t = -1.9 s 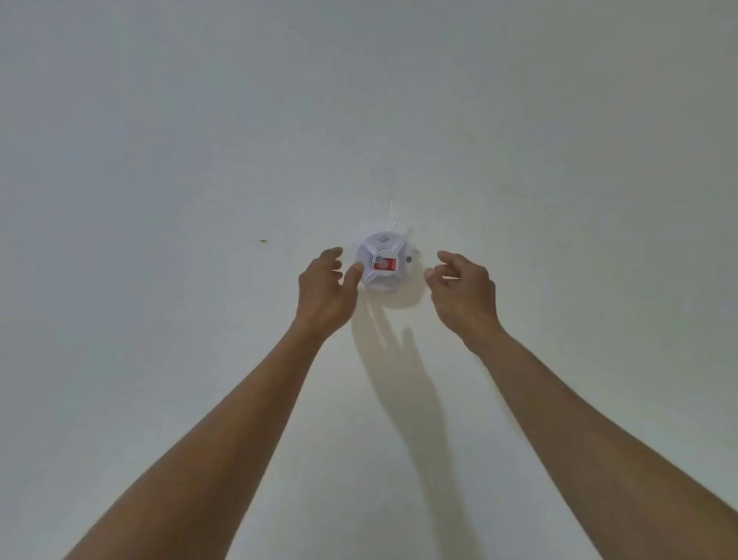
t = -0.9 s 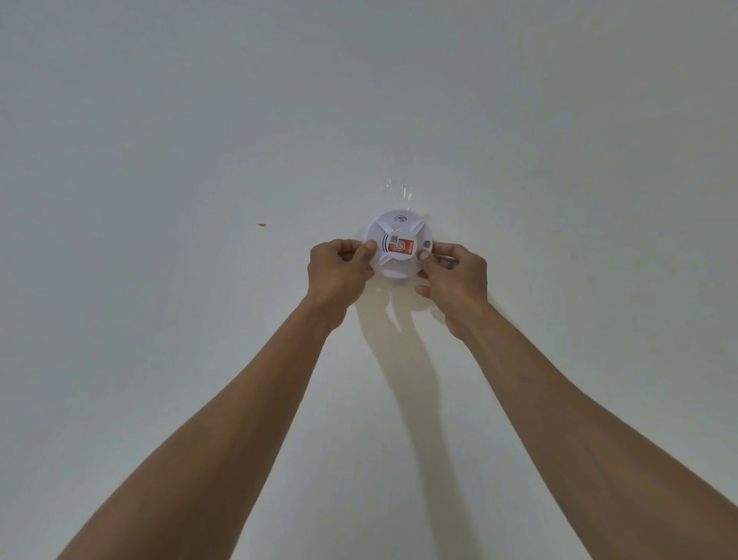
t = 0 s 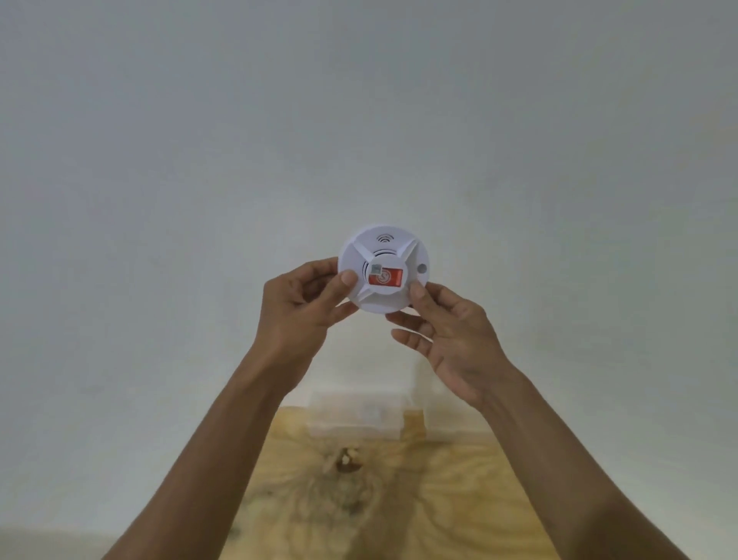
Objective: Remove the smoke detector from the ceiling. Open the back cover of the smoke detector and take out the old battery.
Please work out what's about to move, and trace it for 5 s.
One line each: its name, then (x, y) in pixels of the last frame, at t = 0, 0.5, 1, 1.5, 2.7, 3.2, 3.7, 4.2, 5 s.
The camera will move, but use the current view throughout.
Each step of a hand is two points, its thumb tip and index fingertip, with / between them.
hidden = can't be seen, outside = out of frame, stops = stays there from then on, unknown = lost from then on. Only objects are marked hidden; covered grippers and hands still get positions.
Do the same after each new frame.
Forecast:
round white smoke detector: (384, 269) (363, 447) (374, 514) (375, 542) stops
flat white back cover plate: hidden hidden (374, 523) (374, 543) (371, 545) (372, 545) (424, 486) (438, 517) (432, 523)
left hand: (349, 275)/(352, 265) (366, 432)/(369, 431) (375, 551)/(361, 468) outside/(366, 515) outside/(369, 502) outside/(371, 514) outside/(371, 504) outside/(370, 502) outside/(367, 499)
right hand: (415, 285)/(400, 286) (394, 463)/(400, 431) outside/(394, 483) outside/(395, 511) outside/(369, 508) outside/(362, 503) (418, 506)/(432, 461) (428, 533)/(442, 504) (382, 546)/(381, 529)

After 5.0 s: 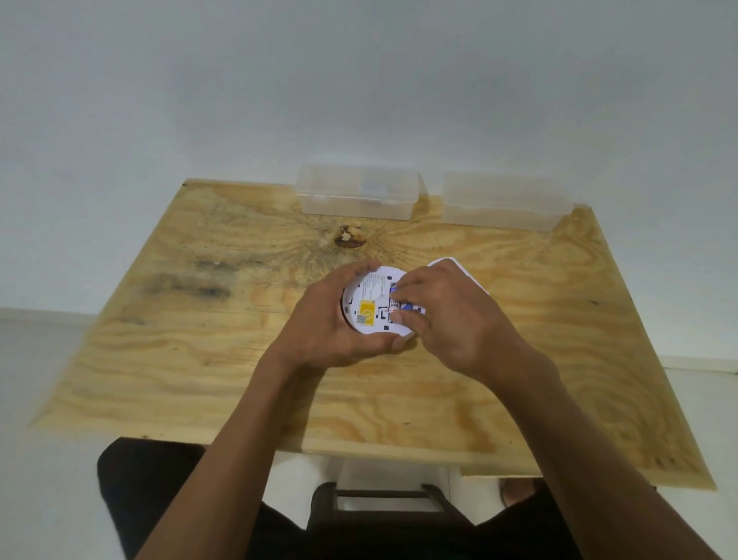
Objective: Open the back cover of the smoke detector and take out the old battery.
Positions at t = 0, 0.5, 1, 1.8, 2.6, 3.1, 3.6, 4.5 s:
blue AA battery: (394, 300) (395, 306) (394, 302) (397, 291) (439, 291) (439, 291) (436, 302) hidden
left hand: (404, 337)/(375, 266) (404, 338)/(377, 266) (406, 341)/(379, 268) (406, 340)/(378, 268) (406, 338)/(375, 266) (406, 338)/(374, 268) (408, 341)/(375, 268) (419, 271)/(390, 222)
right hand: (392, 304)/(390, 293) (424, 315)/(401, 299) (402, 323)/(402, 309) (405, 288)/(393, 270) (413, 286)/(408, 289) (408, 281)/(411, 285) (403, 287)/(415, 286) (514, 229)/(508, 251)

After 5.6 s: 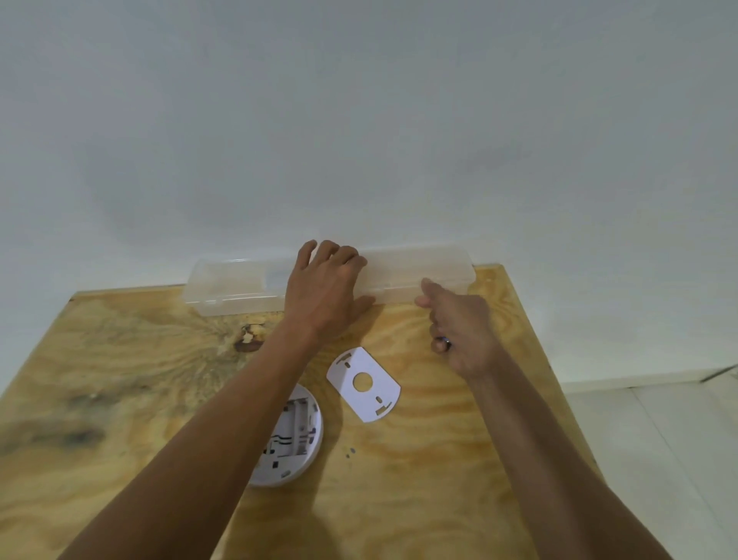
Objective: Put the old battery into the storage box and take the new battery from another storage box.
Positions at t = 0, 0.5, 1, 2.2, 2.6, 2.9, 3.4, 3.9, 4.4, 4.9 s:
blue AA battery: (445, 342) (427, 291) (410, 242) (436, 276) stops
left hand: (373, 294)/(359, 259) (373, 295)/(357, 256) (374, 303)/(363, 223) (355, 302)/(369, 269) (382, 300)/(377, 278) (377, 293)/(376, 287) (327, 302)/(328, 265) (213, 317)/(210, 275) stops
right hand: (425, 284)/(416, 305) (387, 274)/(378, 290) (402, 262)/(394, 245) (432, 269)/(438, 246) (453, 286)/(456, 267) (456, 282)/(457, 282) (374, 307)/(373, 290) (284, 287)/(282, 315) (291, 288)/(279, 309) (216, 294)/(210, 312)

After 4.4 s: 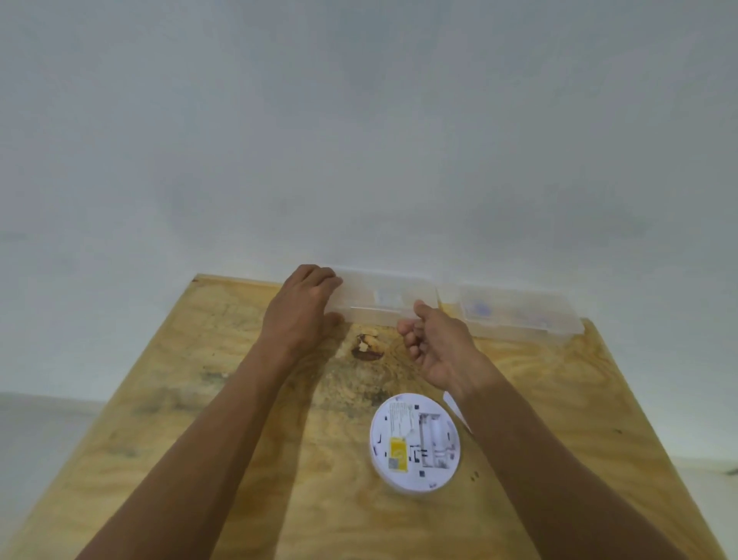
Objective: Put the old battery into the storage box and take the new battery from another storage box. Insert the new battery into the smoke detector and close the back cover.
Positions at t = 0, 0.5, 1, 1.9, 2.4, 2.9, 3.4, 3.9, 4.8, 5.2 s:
white AA battery: hidden hidden (380, 297) (385, 298) (388, 298) (452, 303) (430, 320) (453, 351) (504, 423) (479, 406)
white AA battery: hidden hidden (384, 304) (387, 307) (389, 308) hidden hidden hidden hidden (491, 410)
left hand: (337, 318)/(334, 283) (334, 320)/(333, 282) (328, 322)/(336, 249) (323, 316)/(334, 247) (322, 315)/(334, 248) (331, 322)/(328, 268) (351, 308)/(342, 297) (347, 316)/(342, 299) (427, 424)/(398, 363) (440, 472)/(402, 379)
right hand: (413, 308)/(400, 325) (347, 300)/(339, 317) (392, 291)/(387, 288) (360, 286)/(373, 313) (359, 293)/(382, 298) (423, 300)/(428, 283) (410, 312)/(415, 304) (458, 298)/(443, 309) (481, 382)/(491, 406) (468, 416)/(457, 385)

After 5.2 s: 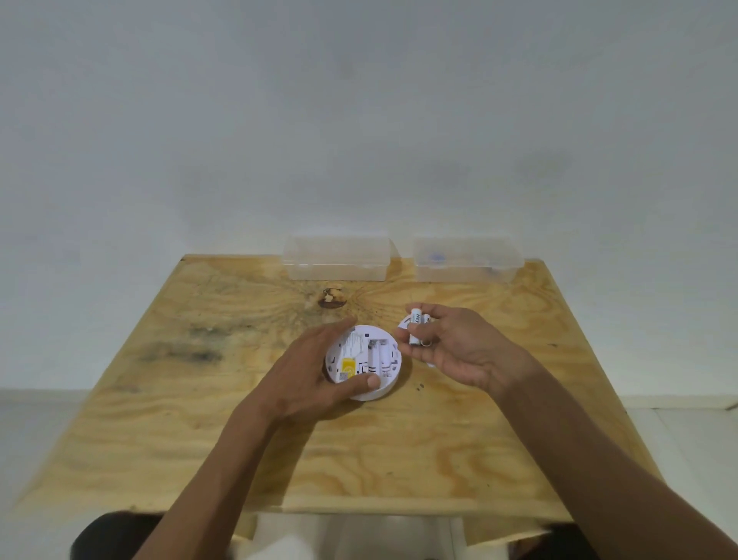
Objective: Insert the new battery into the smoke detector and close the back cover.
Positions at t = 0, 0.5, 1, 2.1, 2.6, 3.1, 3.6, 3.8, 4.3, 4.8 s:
white AA battery: (415, 326) (401, 326) (387, 363) (373, 354) stops
white AA battery: (426, 328) (422, 318) hidden hidden (426, 362) (398, 328) (385, 353) stops
left hand: (377, 374)/(353, 313) (377, 383)/(358, 321) (379, 387)/(357, 324) (383, 380)/(357, 336) (378, 389)/(356, 323) (380, 387)/(358, 325) (381, 381)/(368, 328) (379, 386)/(357, 326) stops
right hand: (406, 334)/(400, 313) (397, 308)/(399, 311) (370, 369)/(368, 350) (364, 366)/(366, 357) (408, 326)/(411, 361) (389, 327)/(384, 318) (375, 331)/(380, 325) (377, 335)/(383, 330) (379, 348)/(386, 354) (388, 336)/(391, 344)

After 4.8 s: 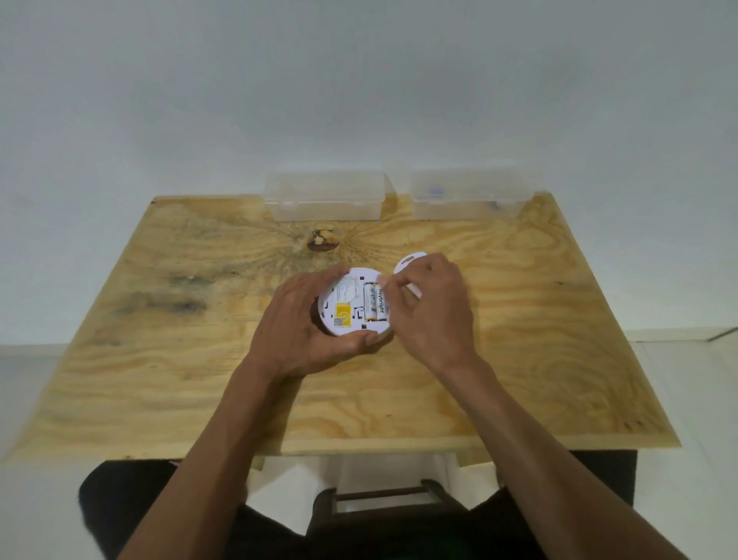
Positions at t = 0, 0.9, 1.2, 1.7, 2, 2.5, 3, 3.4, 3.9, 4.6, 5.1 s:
flat white back cover plate: (417, 275) (425, 257) (369, 299) (355, 293) (347, 297) stops
right hand: (386, 278)/(389, 287) (423, 258)/(433, 239) (375, 291)/(372, 272) (361, 315)/(358, 267) (352, 319)/(347, 288) (353, 323)/(344, 291) (361, 317)/(348, 281) (363, 318)/(355, 259) (364, 316)/(359, 267) (364, 317)/(358, 271) (349, 318)/(342, 282)

